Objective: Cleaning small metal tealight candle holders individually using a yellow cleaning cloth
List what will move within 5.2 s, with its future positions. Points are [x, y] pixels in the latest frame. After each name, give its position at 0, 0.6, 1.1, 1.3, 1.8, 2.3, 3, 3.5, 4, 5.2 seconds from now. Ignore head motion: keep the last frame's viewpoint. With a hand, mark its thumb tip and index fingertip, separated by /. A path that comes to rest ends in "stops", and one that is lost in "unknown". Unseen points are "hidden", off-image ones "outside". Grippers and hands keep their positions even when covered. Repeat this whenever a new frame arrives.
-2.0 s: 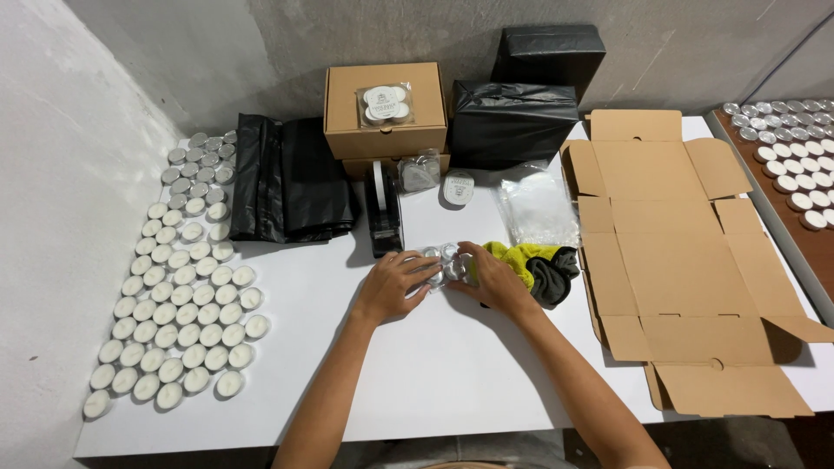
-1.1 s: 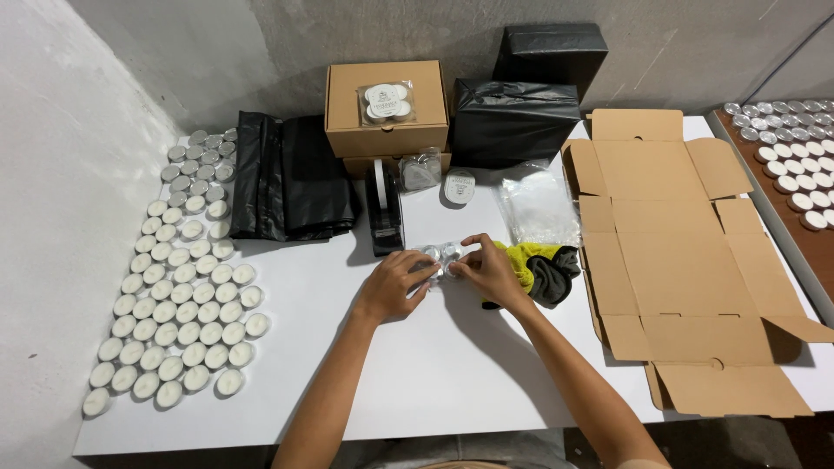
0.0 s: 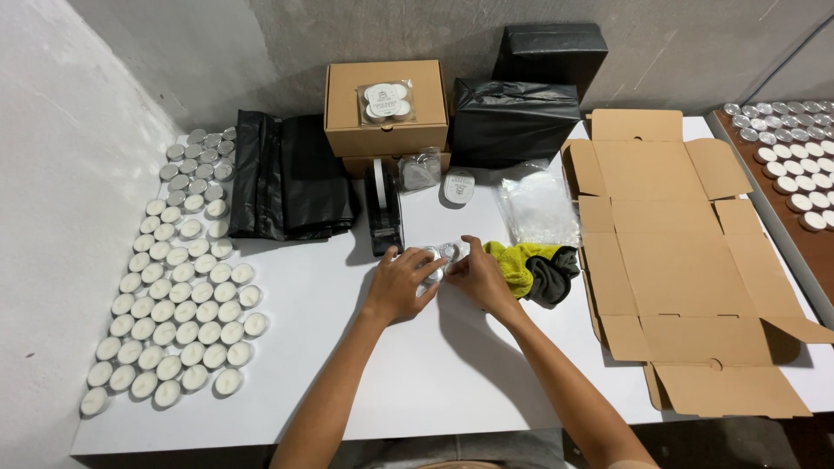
clear labelled packet of tealights: [439, 262] [439, 262] [441, 263] [441, 262] [440, 263] [440, 266] [446, 264] [447, 268] [445, 268] [459, 319]
yellow and grey cleaning cloth: [533, 270] [533, 270] [533, 270] [533, 270] [533, 270] [533, 270] [533, 270] [533, 270] [533, 270] [511, 259]
left hand: [438, 283]/[444, 262] [438, 283]/[445, 262] [439, 285]/[441, 263] [438, 289]/[435, 273] [435, 286]/[436, 276] [420, 269]/[421, 253] [430, 274]/[425, 260] [435, 295]/[432, 266] [435, 289]/[431, 253] [447, 298]/[446, 262]
right hand: [448, 279]/[459, 239] [448, 283]/[457, 242] [451, 283]/[453, 257] [455, 284]/[446, 272] [449, 282]/[446, 269] [451, 272]/[455, 241] [465, 274]/[457, 245] [456, 297]/[456, 267] [448, 290]/[451, 246] [518, 262]/[507, 242]

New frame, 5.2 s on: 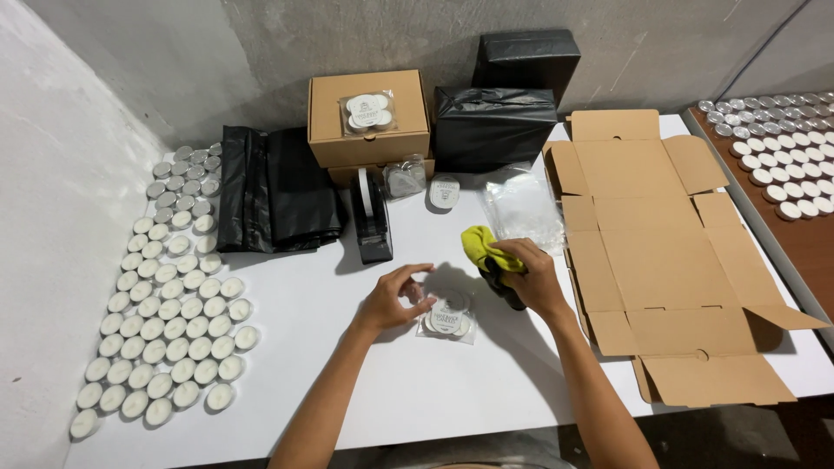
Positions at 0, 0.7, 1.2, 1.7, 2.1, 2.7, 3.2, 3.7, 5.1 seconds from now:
clear labelled packet of tealights: [447, 318] [447, 318] [447, 318] [470, 298] [474, 287] [462, 280] [445, 235] stops
yellow and grey cleaning cloth: [495, 262] [465, 277] [410, 286] [389, 291] [391, 305] [400, 320] [389, 320] [407, 314] [542, 303]
left hand: [435, 303]/[432, 268] [446, 273]/[445, 259] [411, 284]/[402, 271] [370, 305]/[383, 287] [409, 306]/[389, 295] [417, 297]/[403, 295] [406, 291]/[392, 289] [404, 277]/[397, 269] [363, 270]/[355, 277]
right hand: [503, 264]/[491, 245] [499, 291]/[486, 262] [460, 309]/[460, 265] [479, 319]/[461, 278] [479, 309]/[471, 268] [463, 300]/[463, 278] [455, 260]/[445, 239] [411, 354]/[421, 268] [431, 300]/[438, 275]

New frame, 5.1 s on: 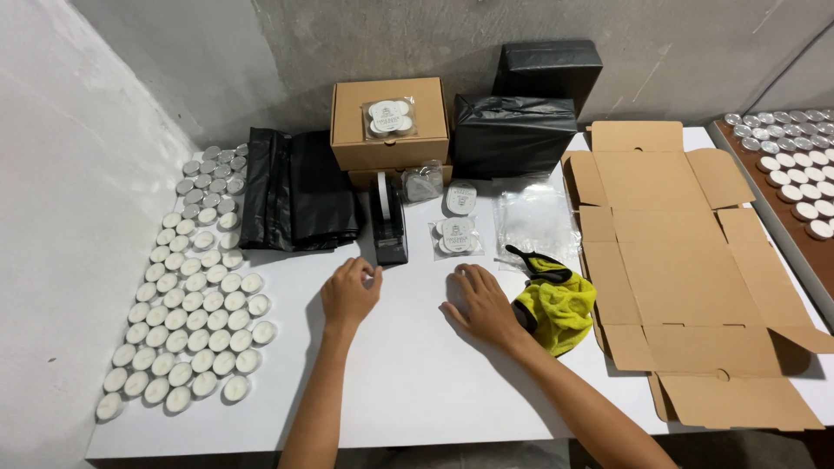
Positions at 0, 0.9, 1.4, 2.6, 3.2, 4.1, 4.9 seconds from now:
white tealight in metal cup: [252, 283] [266, 278] [273, 276] [426, 292] stops
empty clear plastic bag: hidden hidden hidden [531, 222] [519, 245] [465, 278] [463, 269]
left hand: [378, 271]/[370, 277] [262, 283]/[250, 275] [275, 284]/[271, 273] [433, 301]/[430, 283] [440, 306]/[433, 274] [440, 310]/[434, 274] [434, 295]/[428, 270]
right hand: [444, 304]/[452, 279] [444, 301]/[451, 276] [445, 302]/[452, 277] [541, 250]/[537, 247] [531, 250]/[522, 249] [472, 288]/[467, 283] [489, 267]/[493, 249]

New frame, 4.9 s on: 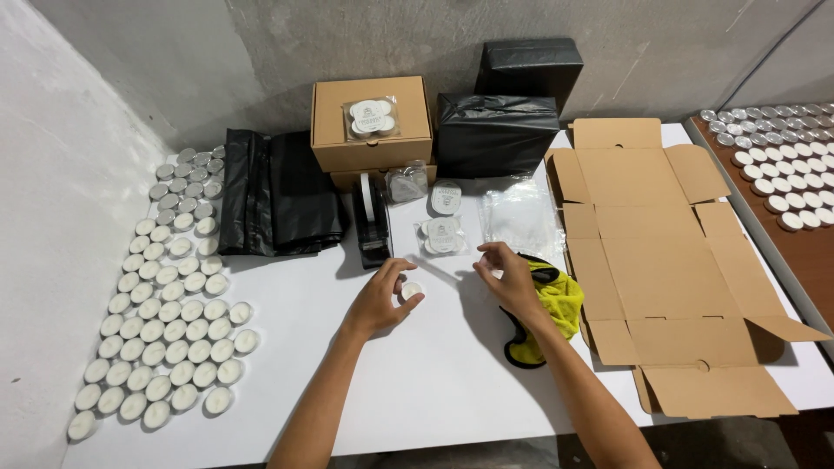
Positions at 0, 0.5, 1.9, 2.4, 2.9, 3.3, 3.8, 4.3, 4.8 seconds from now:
yellow and grey cleaning cloth: [547, 306] [547, 306] [547, 306] [547, 306] [547, 306] [547, 306] [535, 304] [466, 292] [467, 294]
white tealight in metal cup: [412, 292] hidden [434, 297] [463, 281] [452, 280] [439, 275] [434, 268] stops
empty clear plastic bag: [450, 270] [442, 287] [411, 257] [424, 281] [438, 316] [438, 316] [438, 316] hidden hidden
left hand: [422, 298]/[414, 271] [432, 298]/[431, 274] [411, 274]/[402, 265] [421, 297]/[407, 277] [438, 297]/[432, 267] [448, 283]/[434, 268] [445, 272]/[436, 257] [451, 283]/[439, 261] [451, 277]/[446, 258]
right hand: [475, 266]/[479, 248] [467, 274]/[477, 232] [444, 312]/[443, 299] [459, 298]/[462, 274] [451, 290]/[451, 267] [454, 282]/[453, 255] [554, 308]/[549, 282] [466, 267]/[461, 256] [456, 271]/[446, 262]

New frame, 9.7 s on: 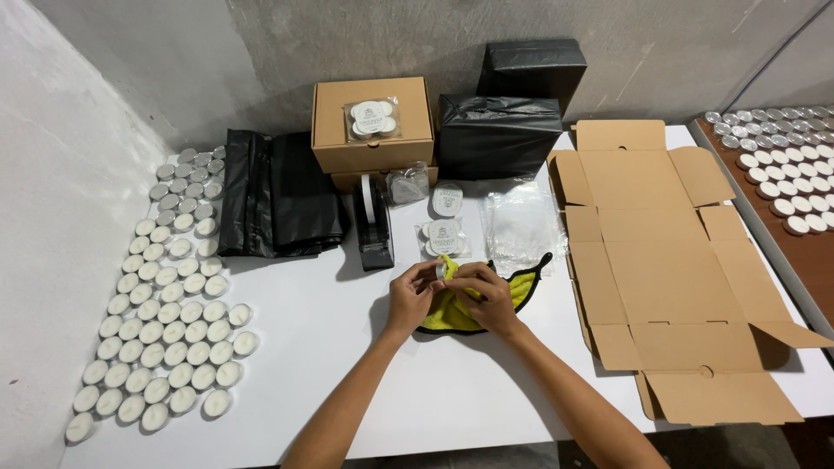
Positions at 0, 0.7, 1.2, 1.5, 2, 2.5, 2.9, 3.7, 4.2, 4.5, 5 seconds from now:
right hand: [454, 284]/[446, 282] [455, 281]/[454, 270] [460, 276]/[451, 266] [463, 270]/[449, 268] [460, 276]/[455, 253] [460, 282]/[460, 251] [459, 286]/[461, 252] [462, 284]/[461, 254] [456, 288]/[459, 252] [460, 283]/[457, 276] [455, 285]/[451, 280]

